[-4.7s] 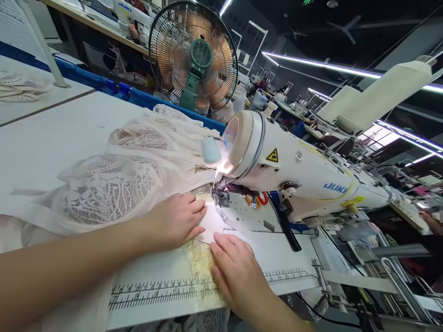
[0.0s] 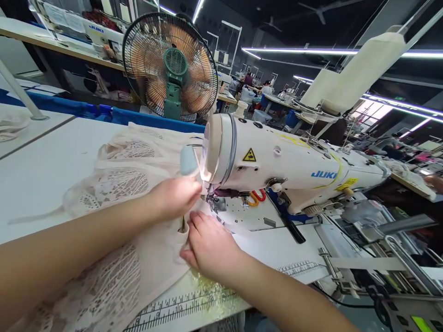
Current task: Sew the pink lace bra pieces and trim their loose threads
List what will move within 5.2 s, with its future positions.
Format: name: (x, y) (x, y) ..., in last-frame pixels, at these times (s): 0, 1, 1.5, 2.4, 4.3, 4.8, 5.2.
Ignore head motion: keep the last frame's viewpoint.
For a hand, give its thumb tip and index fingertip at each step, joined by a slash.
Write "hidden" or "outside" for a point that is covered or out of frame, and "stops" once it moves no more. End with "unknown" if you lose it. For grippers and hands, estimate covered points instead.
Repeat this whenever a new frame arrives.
pink lace bra piece: (114, 281) (123, 279) (126, 270) (129, 265) (103, 279) (102, 275) (118, 268)
left hand: (200, 196)/(196, 202) (200, 227)/(202, 215) (200, 228)/(202, 217) (201, 226)/(203, 211) (197, 235)/(201, 219) unknown
right hand: (178, 255)/(184, 223) (197, 273)/(203, 241) (193, 284)/(199, 246) (193, 280)/(200, 243) (210, 255)/(207, 239) (208, 253)/(204, 236) (206, 254)/(206, 237)

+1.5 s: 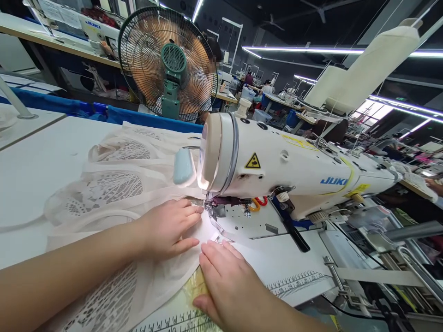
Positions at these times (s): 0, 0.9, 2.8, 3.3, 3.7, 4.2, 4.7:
pink lace bra piece: (111, 293) (115, 286) (81, 307) (79, 305) (100, 293) (111, 275) (99, 247)
right hand: (189, 304)/(196, 259) (189, 300)/(197, 256) (208, 270)/(204, 251) (205, 268)/(201, 248) (204, 269)/(204, 249) (202, 269)/(204, 247) (200, 262)/(203, 240)

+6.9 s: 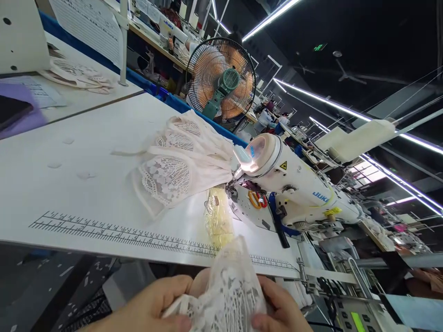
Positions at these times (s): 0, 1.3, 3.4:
pink lace bra piece: (228, 295) (163, 166) (184, 157)
left hand: (196, 320)/(215, 296) (224, 204)/(224, 199) unknown
right hand: (261, 319)/(245, 284) (233, 224)/(226, 215) (231, 221)/(226, 211)

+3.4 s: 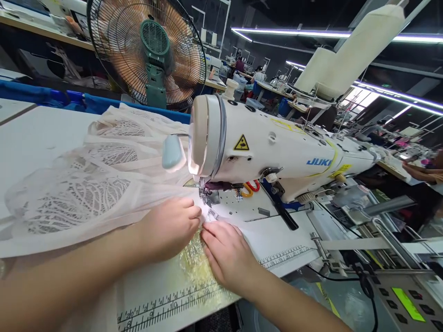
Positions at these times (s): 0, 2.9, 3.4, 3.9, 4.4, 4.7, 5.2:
pink lace bra piece: (84, 198) hidden (88, 188) stops
pink lace bra piece: hidden outside (76, 309) (81, 310) (92, 300) (93, 296) (88, 287)
right hand: (207, 249)/(199, 235) (232, 251)/(227, 259) (173, 274)/(176, 246) (182, 258)/(178, 240) (201, 264)/(198, 237) (200, 265)/(197, 238) (197, 265)/(195, 236)

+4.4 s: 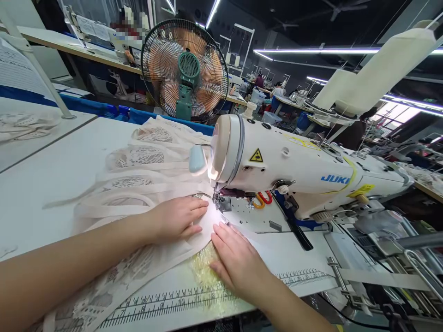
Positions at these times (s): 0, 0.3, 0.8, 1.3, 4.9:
pink lace bra piece: (121, 275) (122, 272) (120, 263) (125, 250) (124, 199)
red and orange scissors: (261, 198) (261, 198) (261, 198) (261, 198) (267, 216)
left hand: (199, 228)/(208, 212) (200, 223)/(208, 211) (201, 221)/(208, 210) (205, 214)/(202, 219) (176, 192)/(180, 201)
right hand: (210, 264)/(209, 238) (210, 265)/(208, 239) (206, 264)/(207, 237) (198, 258)/(205, 225) (266, 219)/(272, 220)

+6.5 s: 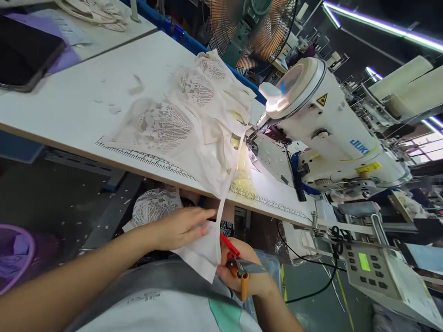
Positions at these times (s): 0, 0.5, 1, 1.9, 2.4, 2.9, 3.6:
pink lace bra piece: (161, 214) (163, 215) (163, 210) (205, 206) (196, 207) (186, 210) (200, 206)
red and orange scissors: (237, 266) (248, 233) (243, 225) (241, 232) (246, 234) (243, 238) (255, 234)
left hand: (207, 230)/(218, 217) (207, 221)/(208, 233) (207, 220)/(205, 234) (221, 226)/(238, 218) (222, 225)/(226, 200) (227, 227)/(220, 240) (212, 216)/(211, 228)
right hand: (216, 272)/(226, 271) (241, 248)/(250, 240) (232, 241)/(251, 228) (228, 234)/(234, 230) (230, 231)/(236, 231) (236, 237)/(238, 235) (240, 227)/(245, 228)

